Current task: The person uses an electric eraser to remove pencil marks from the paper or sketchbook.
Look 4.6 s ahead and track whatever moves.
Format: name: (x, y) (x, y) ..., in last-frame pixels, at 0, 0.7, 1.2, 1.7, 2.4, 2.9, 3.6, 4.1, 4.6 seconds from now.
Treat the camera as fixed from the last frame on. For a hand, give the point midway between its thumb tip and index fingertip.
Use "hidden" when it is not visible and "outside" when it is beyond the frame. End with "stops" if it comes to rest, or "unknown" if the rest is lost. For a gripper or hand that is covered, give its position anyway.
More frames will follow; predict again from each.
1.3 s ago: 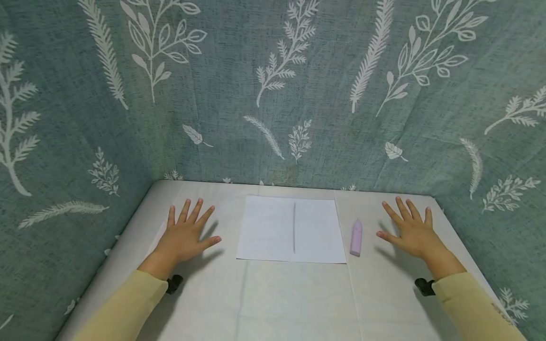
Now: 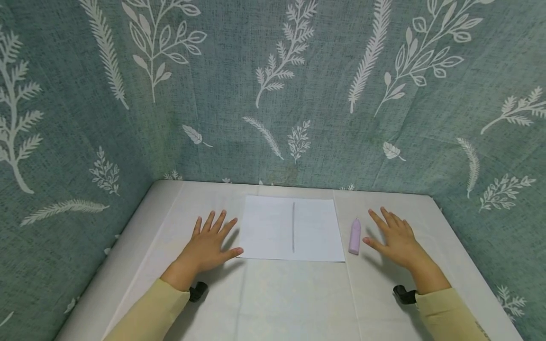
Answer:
right hand: (358, 225) (351, 226) (350, 228) (347, 226) (344, 224) (341, 226) (341, 229) (339, 228) (330, 231)

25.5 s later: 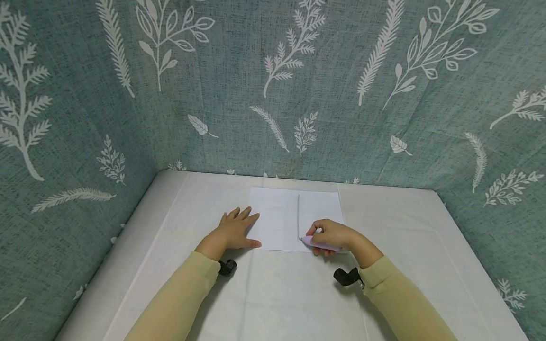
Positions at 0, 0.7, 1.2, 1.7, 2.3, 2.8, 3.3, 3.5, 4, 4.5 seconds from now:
lilac electric eraser: (322, 244) (320, 239) (320, 235) stops

